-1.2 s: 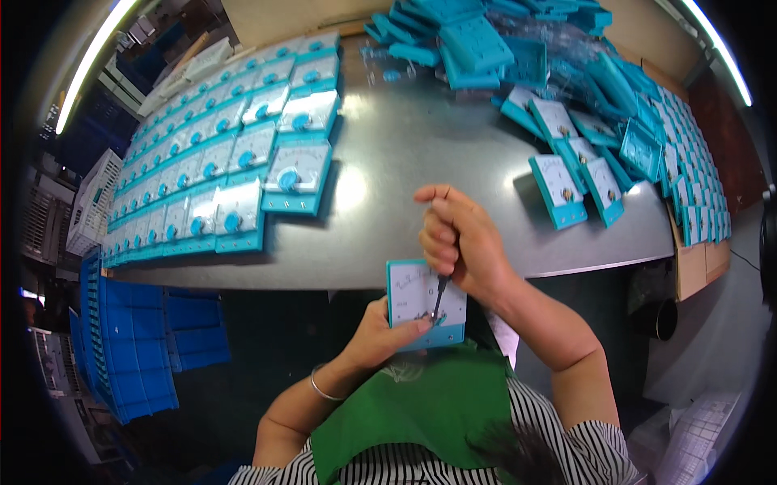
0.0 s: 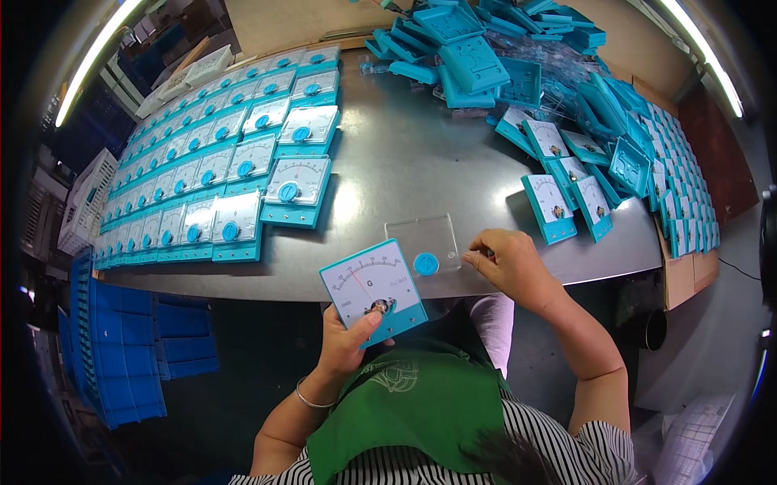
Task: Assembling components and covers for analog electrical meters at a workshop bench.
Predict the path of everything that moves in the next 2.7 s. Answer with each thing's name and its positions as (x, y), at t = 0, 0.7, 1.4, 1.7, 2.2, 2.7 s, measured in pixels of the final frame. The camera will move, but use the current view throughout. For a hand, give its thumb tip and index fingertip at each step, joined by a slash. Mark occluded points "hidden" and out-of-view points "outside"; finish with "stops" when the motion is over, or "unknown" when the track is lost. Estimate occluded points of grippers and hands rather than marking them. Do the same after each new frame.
teal analog meter with white dial: (373, 291) (350, 288) (412, 302) (416, 305) (415, 307) (411, 309)
clear plastic meter cover with blue knob: (422, 246) (431, 234) (407, 279) (413, 283) (412, 287) (410, 296)
left hand: (377, 315)/(381, 297) (343, 302)/(356, 288) (358, 287)/(406, 282) (361, 290)/(408, 287) (363, 291)/(413, 287) (401, 331)/(408, 299)
right hand: (467, 260)/(472, 248) (445, 272)/(440, 224) (428, 306)/(416, 267) (434, 308)/(422, 273) (437, 321)/(424, 279) (458, 289)/(449, 271)

